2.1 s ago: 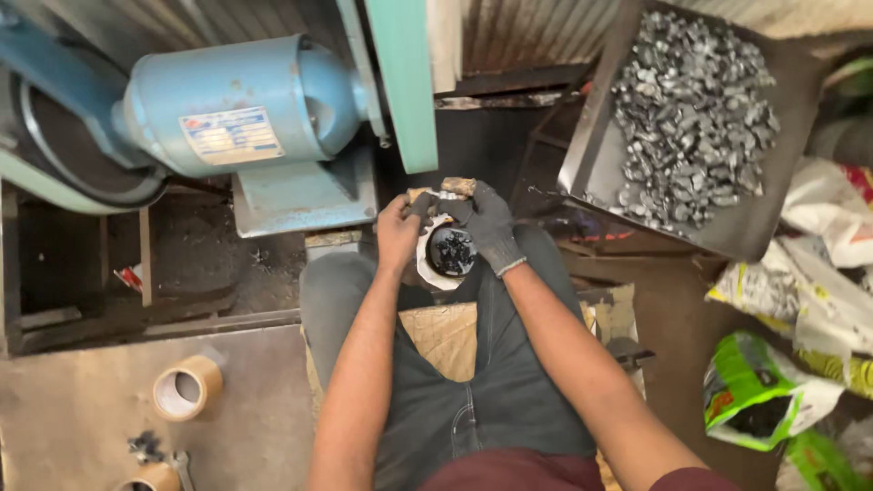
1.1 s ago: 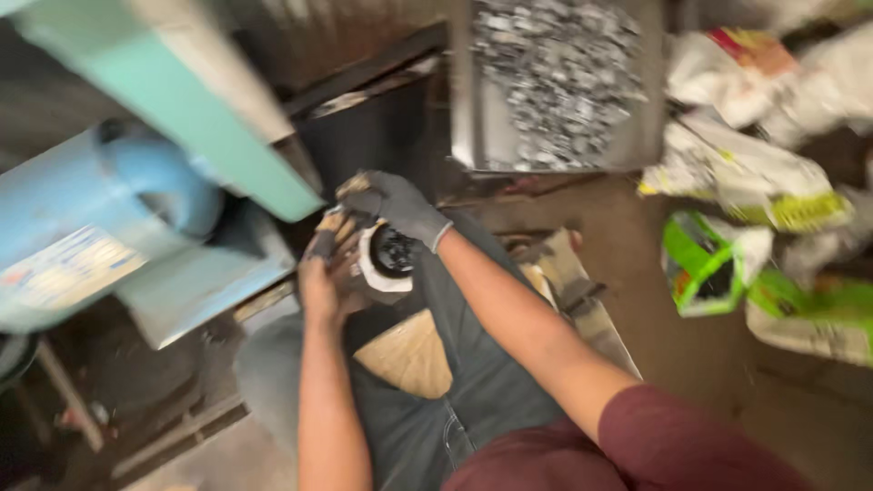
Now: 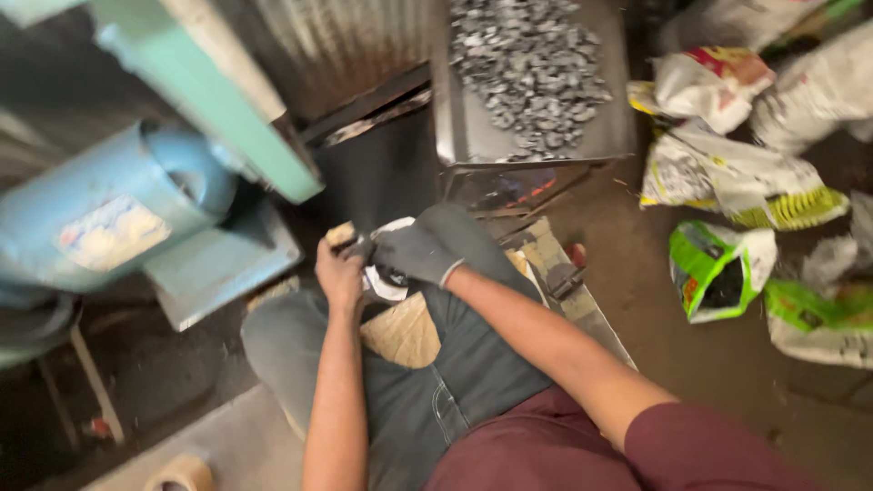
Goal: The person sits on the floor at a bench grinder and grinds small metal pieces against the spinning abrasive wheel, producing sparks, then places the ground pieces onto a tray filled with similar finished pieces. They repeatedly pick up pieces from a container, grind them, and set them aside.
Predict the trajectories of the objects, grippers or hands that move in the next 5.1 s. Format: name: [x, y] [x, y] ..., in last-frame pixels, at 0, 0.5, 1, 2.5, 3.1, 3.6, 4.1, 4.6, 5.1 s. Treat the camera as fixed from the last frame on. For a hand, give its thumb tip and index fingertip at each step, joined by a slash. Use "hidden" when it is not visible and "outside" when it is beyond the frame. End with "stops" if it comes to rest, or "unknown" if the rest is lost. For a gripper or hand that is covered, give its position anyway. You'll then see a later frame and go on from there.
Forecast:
small metal piece: [366, 240] [334, 227] [340, 221] [330, 203] [333, 208] [339, 208] [333, 198] hidden hidden
left hand: [358, 254]/[343, 232] [329, 242]/[333, 233] [334, 240]/[341, 222] [323, 224]/[337, 207] [327, 234]/[320, 226] [327, 229]/[321, 218] [321, 220]/[337, 204] [356, 253]/[349, 242] [406, 262]/[399, 240]
right hand: [376, 256]/[377, 249] [336, 237]/[343, 239] [340, 235]/[343, 239] [345, 194]/[340, 191] [342, 222]/[344, 217] [340, 219]/[335, 208] [333, 179]/[331, 181] [435, 157]/[433, 145] [481, 129]/[491, 102]

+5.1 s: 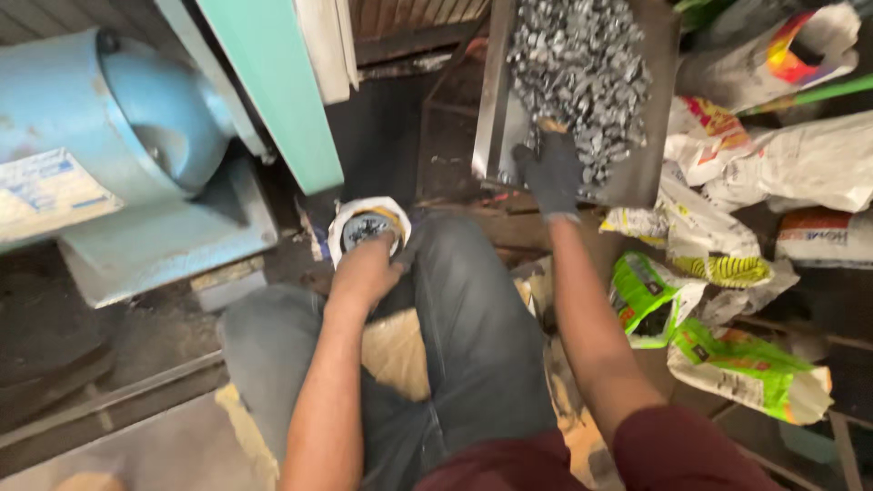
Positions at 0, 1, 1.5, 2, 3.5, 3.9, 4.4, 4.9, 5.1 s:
small metal piece: hidden hidden hidden [358, 202] [338, 172] [344, 199] [322, 175] [342, 181] [342, 169]
left hand: [399, 265]/[394, 237] [420, 235]/[415, 211] [355, 212]/[333, 183] [345, 222]/[342, 199] [325, 204]/[332, 179] [324, 219]/[320, 203] [318, 198]/[307, 186] [329, 202]/[332, 182] [321, 192]/[339, 169]
right hand: [519, 142]/[540, 117] [515, 104]/[526, 85] [365, 238]/[368, 206] [365, 242]/[355, 227] [356, 173]/[349, 165] [351, 217]/[350, 208] [339, 192]/[335, 184] [353, 180]/[351, 172] [345, 141]/[338, 141]

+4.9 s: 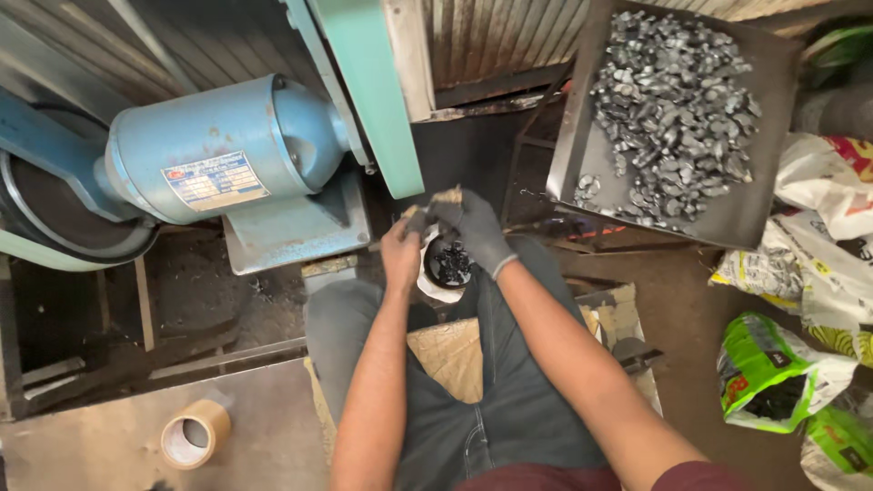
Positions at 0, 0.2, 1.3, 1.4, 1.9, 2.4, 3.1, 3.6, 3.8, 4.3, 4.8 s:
small metal piece: hidden hidden [451, 227] [441, 235] [437, 217] [420, 202] [429, 201] [433, 217] [432, 219] [411, 200] [427, 211]
left hand: [414, 224]/[420, 208] [408, 215]/[426, 197] [453, 230]/[437, 187] [450, 229]/[433, 199] [427, 234]/[418, 207] [413, 228]/[416, 203] [418, 223]/[421, 211] [418, 225]/[414, 207] [420, 231]/[417, 217] [407, 215]/[404, 207] [416, 223]/[420, 210]
right hand: [434, 206]/[434, 200] [432, 173]/[427, 173] [468, 232]/[466, 214] [457, 251]/[451, 233] [445, 242]/[440, 235] [421, 202]/[421, 206] [441, 206]/[434, 199] [436, 224]/[434, 207] [433, 241]/[435, 235] [422, 211]/[424, 207] [436, 210]/[435, 199]

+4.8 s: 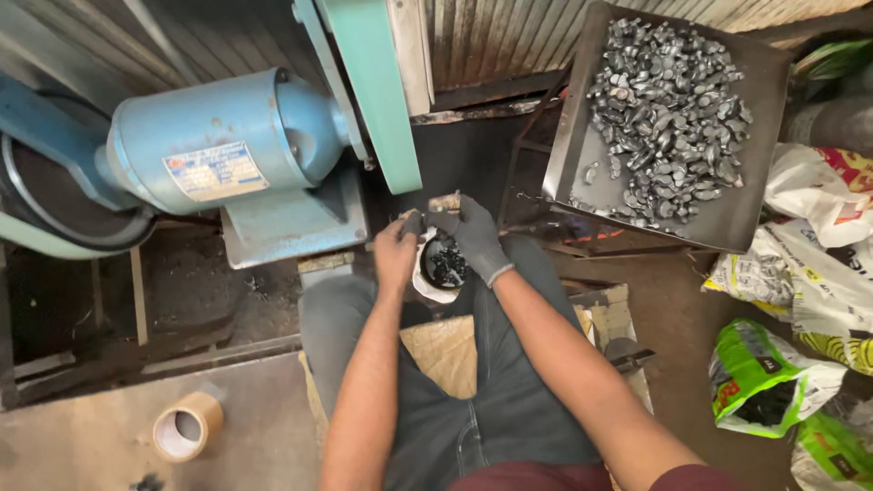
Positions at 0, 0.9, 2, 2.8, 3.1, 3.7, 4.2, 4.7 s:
small metal piece: hidden hidden [411, 223] [430, 226] [418, 220] [431, 226] [421, 215] [415, 205]
left hand: [413, 223]/[417, 211] [451, 258]/[454, 241] [404, 244]/[399, 226] [415, 243]/[413, 232] [408, 231]/[411, 227] [420, 230]/[412, 220] [401, 235]/[398, 223] [409, 228]/[408, 219]
right hand: [433, 210]/[432, 199] [582, 163]/[599, 151] [420, 251]/[422, 244] [432, 242]/[434, 217] [432, 224]/[428, 211] [432, 236]/[431, 213] [421, 229]/[421, 226] [422, 216]/[425, 211]

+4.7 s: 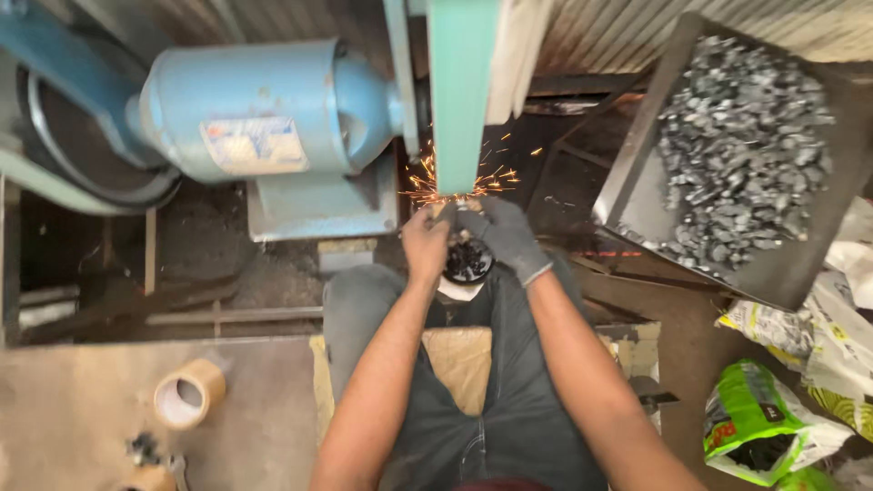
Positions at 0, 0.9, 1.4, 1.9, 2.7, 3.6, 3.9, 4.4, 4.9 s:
small metal piece: hidden hidden hidden hidden [450, 210] [460, 210] [461, 182] [461, 212] [441, 189]
left hand: [443, 224]/[443, 213] [436, 221]/[458, 203] [460, 262]/[461, 239] [512, 236]/[512, 202] [435, 214]/[440, 202] [446, 214]/[446, 216] [433, 202]/[453, 188] [445, 221]/[443, 205] [429, 203]/[423, 194]
right hand: [462, 215]/[464, 209] [477, 181]/[471, 180] [646, 195]/[658, 194] unknown

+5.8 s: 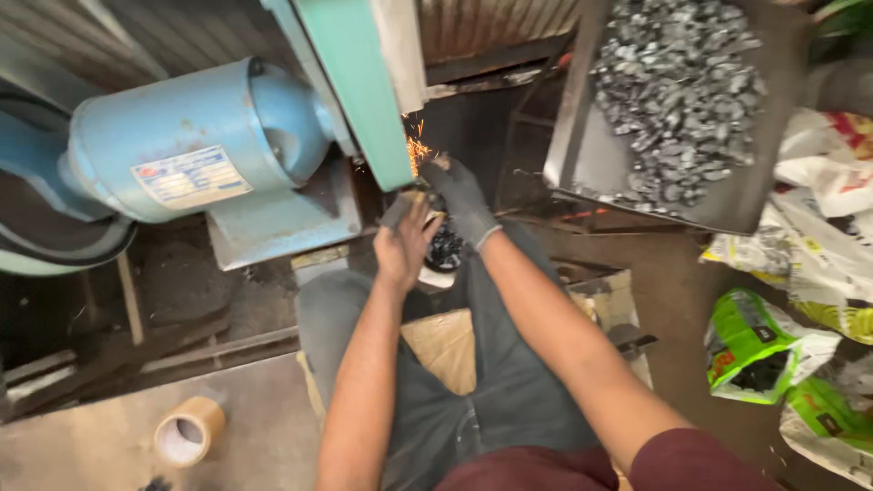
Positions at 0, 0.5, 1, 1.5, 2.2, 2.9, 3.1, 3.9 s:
small metal piece: hidden hidden hidden [429, 236] [405, 207] [411, 201] [406, 193] [415, 188]
left hand: [390, 213]/[413, 188] [429, 246]/[425, 228] [461, 261]/[465, 239] [420, 239]/[401, 218] [390, 228]/[400, 218] [398, 230]/[403, 207] [403, 218]/[401, 189] [395, 209]/[413, 193]
right hand: [422, 162]/[418, 161] [570, 119]/[579, 119] [570, 166]/[583, 145] [432, 257]/[431, 238] [410, 227]/[416, 238] [413, 219]/[415, 221] [408, 206]/[406, 202] [427, 187]/[421, 186]

